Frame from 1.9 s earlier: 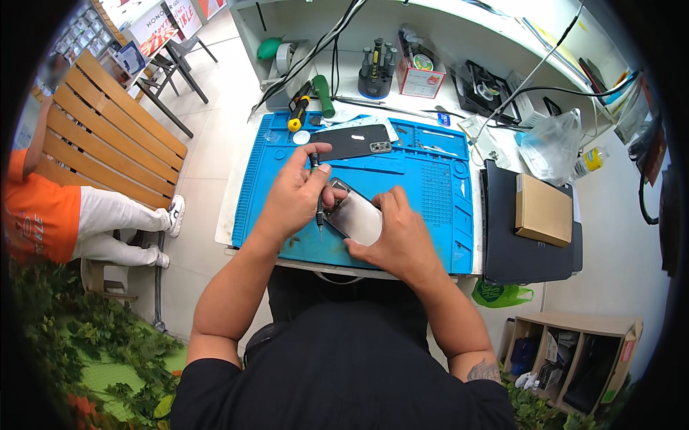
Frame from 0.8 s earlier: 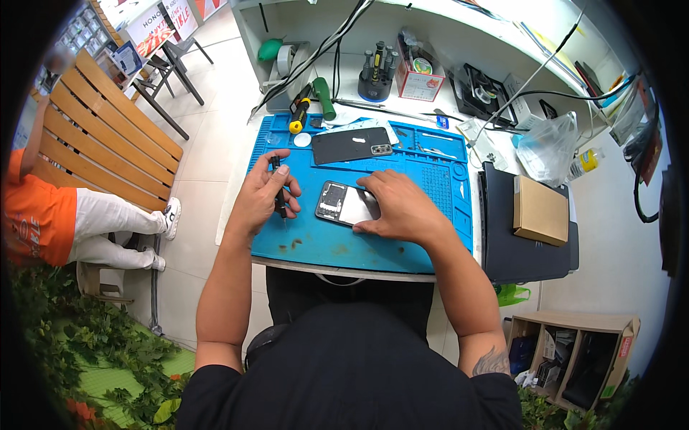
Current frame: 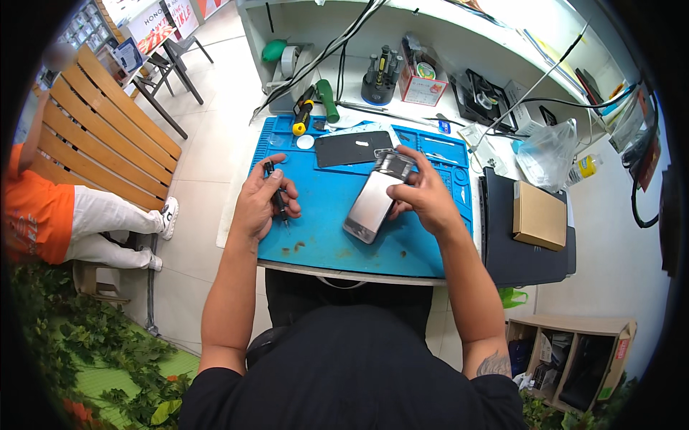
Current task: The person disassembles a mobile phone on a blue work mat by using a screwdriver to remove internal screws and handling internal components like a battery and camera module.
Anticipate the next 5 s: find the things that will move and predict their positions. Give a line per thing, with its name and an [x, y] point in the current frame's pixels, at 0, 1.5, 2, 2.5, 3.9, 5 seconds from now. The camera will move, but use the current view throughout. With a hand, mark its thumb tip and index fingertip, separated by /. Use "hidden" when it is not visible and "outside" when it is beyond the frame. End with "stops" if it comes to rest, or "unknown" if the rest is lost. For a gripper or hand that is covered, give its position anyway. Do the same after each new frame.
opened smartphone with silver battery: [378, 196] [370, 210] stops
black and green precision screwdriver: [277, 193] [320, 190] [331, 201] [341, 203] hidden [334, 205]
left hand: [278, 168]/[284, 158] [332, 201]/[322, 157] [343, 215]/[345, 180] [349, 223]/[357, 189] [338, 220]/[336, 209] [339, 216]/[338, 204]
right hand: [384, 190]/[394, 153] [360, 236]/[368, 195] [359, 237]/[368, 194] [360, 239]/[363, 209] [337, 227]/[340, 225] [404, 241]/[415, 188]

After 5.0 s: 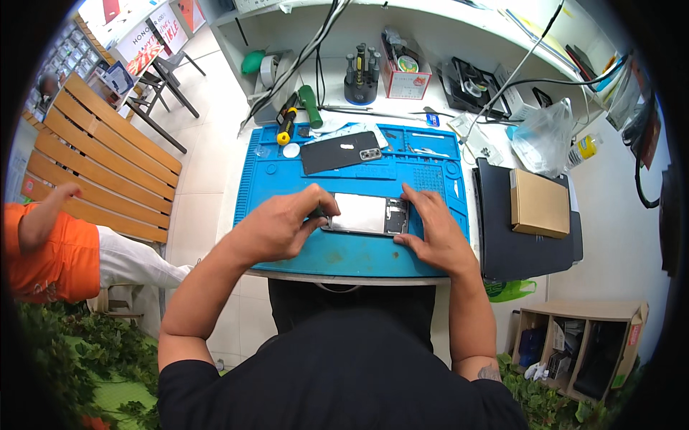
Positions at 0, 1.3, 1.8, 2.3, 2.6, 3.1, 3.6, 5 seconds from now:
black and green precision screwdriver: [321, 212] [326, 213] [326, 208] [317, 205] [318, 206] [317, 205] [315, 201] [305, 202]
left hand: [327, 222]/[324, 210] [337, 227]/[334, 212] [338, 218]/[334, 205] [333, 217]/[329, 196] [338, 217]/[332, 201] [330, 216]/[340, 186] [327, 215]/[343, 176] [323, 214]/[305, 154]
right hand: [398, 241]/[406, 186] [398, 236]/[405, 187] [398, 237]/[406, 188] [400, 237]/[407, 188] [398, 238]/[407, 186] [394, 236]/[404, 182] [352, 240]/[351, 230] [343, 230]/[344, 222]

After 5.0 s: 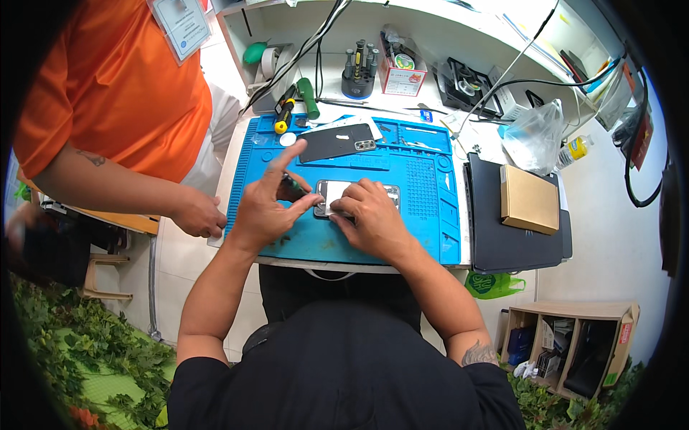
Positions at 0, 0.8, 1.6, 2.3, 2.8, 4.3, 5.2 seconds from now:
black and green precision screwdriver: [300, 188] [282, 190] [299, 178] [296, 183] [313, 190] [311, 178] [313, 180]
left hand: [317, 201]/[302, 141] [303, 194]/[267, 143] [318, 183]/[296, 129] [314, 190]/[296, 140] [322, 197]/[329, 167] [317, 193]/[328, 156] [323, 197]/[332, 166]
right hand: [336, 219]/[336, 211] [349, 154]/[354, 143] [370, 226]/[376, 184] [369, 227]/[376, 183] [369, 227]/[376, 184] [391, 229]/[408, 167] [338, 227]/[337, 215]

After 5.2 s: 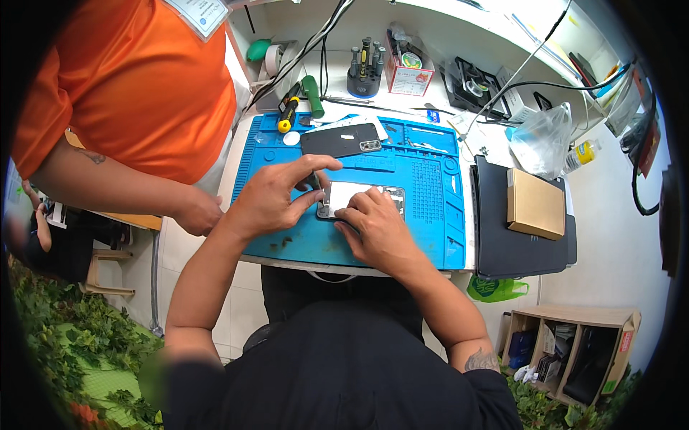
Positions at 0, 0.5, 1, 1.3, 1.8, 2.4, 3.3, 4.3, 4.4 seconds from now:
black and green precision screwdriver: [315, 182] [312, 182] [297, 180] [295, 180] [298, 181] [310, 180] stops
left hand: [326, 199]/[335, 167] [323, 192]/[338, 156] [314, 190]/[298, 139] [312, 191]/[298, 141] [316, 190]/[303, 144] [327, 196]/[332, 165] [323, 195]/[339, 161] [309, 191]/[324, 154] [309, 191]/[324, 154]
right hand: [340, 229]/[340, 216] [346, 224]/[345, 220] [335, 212]/[333, 205] [348, 168]/[348, 165] [357, 144]/[357, 143] [351, 219]/[346, 215] [350, 230]/[339, 211] [339, 226]/[334, 209] [338, 225]/[334, 208]

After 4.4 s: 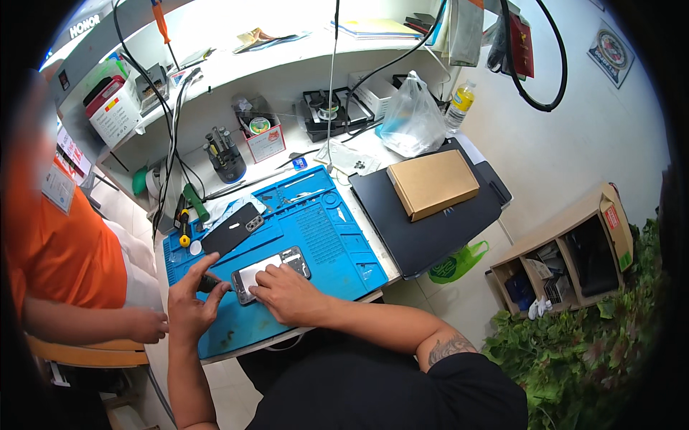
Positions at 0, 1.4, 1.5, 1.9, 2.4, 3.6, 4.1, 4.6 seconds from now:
left hand: [222, 290]/[213, 256] [225, 290]/[212, 252] [223, 290]/[211, 251] [225, 290]/[199, 251] [223, 280]/[191, 248] [227, 281]/[217, 256] [221, 276]/[215, 252] [217, 283]/[212, 246]
right hand: [263, 302]/[253, 291] [255, 284]/[255, 282] [254, 284]/[253, 281] [250, 290]/[242, 283] [236, 231]/[237, 229] [264, 303]/[251, 266] [255, 320]/[243, 297] [261, 326]/[249, 303]

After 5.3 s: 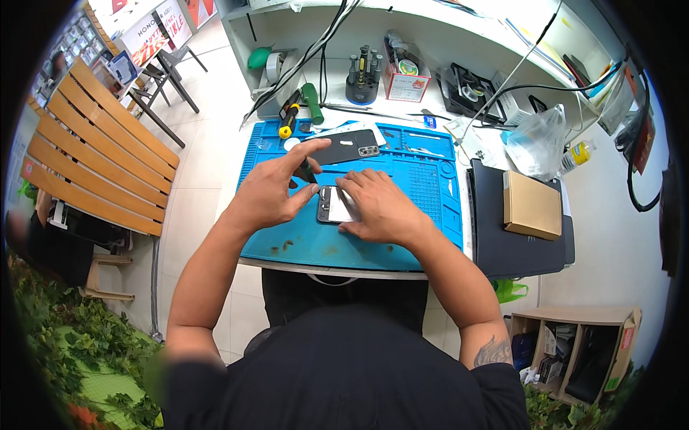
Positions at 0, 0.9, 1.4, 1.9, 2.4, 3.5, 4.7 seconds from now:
black and green precision screwdriver: [307, 173] [307, 179] [307, 179] [305, 181] [287, 173] [313, 169] [313, 166]
left hand: [313, 188]/[327, 144] [311, 192]/[330, 151] [315, 191]/[328, 148] [319, 197]/[324, 148] [307, 178]/[285, 135] [319, 184]/[329, 150] [318, 176]/[327, 146]
right hand: [344, 224]/[340, 185] [347, 229]/[334, 185] [339, 220]/[333, 190] [337, 200]/[329, 192] [325, 198]/[326, 189] [351, 194]/[347, 192] [348, 194]/[347, 192]

